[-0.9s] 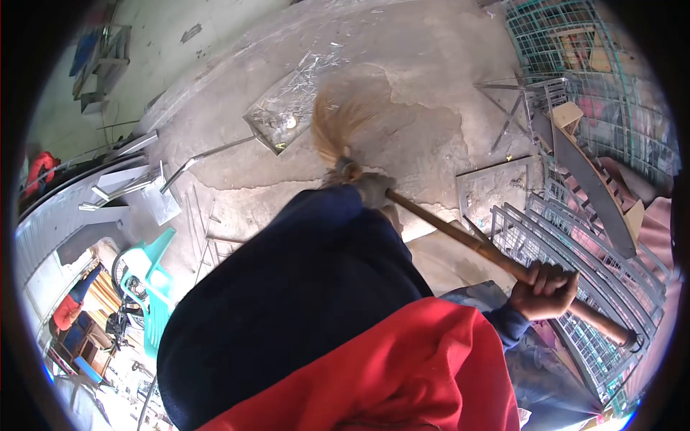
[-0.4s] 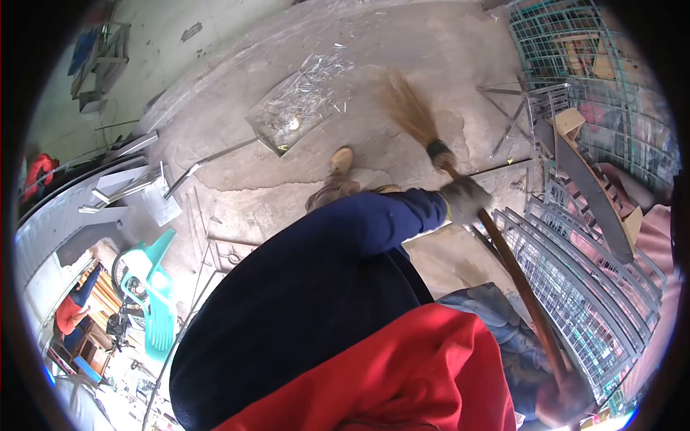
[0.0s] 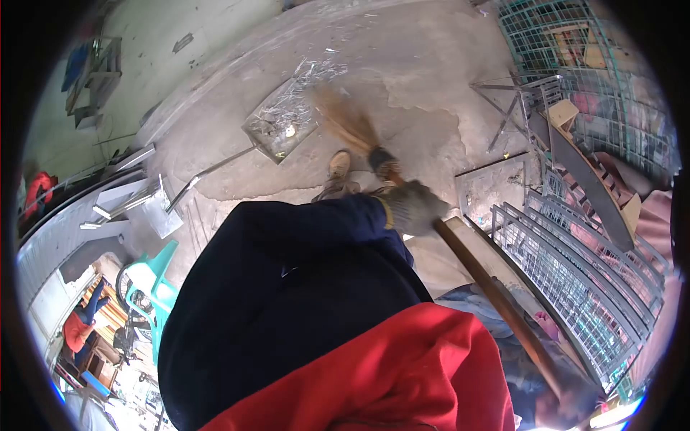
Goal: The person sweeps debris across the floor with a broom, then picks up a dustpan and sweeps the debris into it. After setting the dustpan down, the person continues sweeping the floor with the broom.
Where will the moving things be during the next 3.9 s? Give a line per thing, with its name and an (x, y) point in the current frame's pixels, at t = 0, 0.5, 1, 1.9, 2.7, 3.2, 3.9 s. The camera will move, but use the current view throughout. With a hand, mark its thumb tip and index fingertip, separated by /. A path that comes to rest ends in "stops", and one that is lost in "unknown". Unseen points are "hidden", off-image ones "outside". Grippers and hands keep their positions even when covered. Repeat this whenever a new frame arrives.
straw broom with wooden handle: (423, 211) (414, 183) (541, 142) (567, 61) (554, 41) outside outside
left hand: (431, 226)/(429, 217) (413, 188)/(413, 182) (537, 164)/(539, 157) (554, 80)/(549, 73) (571, 65)/(562, 55) outside (487, 9)/(477, 7)
right hand: (583, 409)/(575, 406) (593, 329)/(571, 334) (631, 380)/(616, 381) (662, 156)/(657, 162) unknown

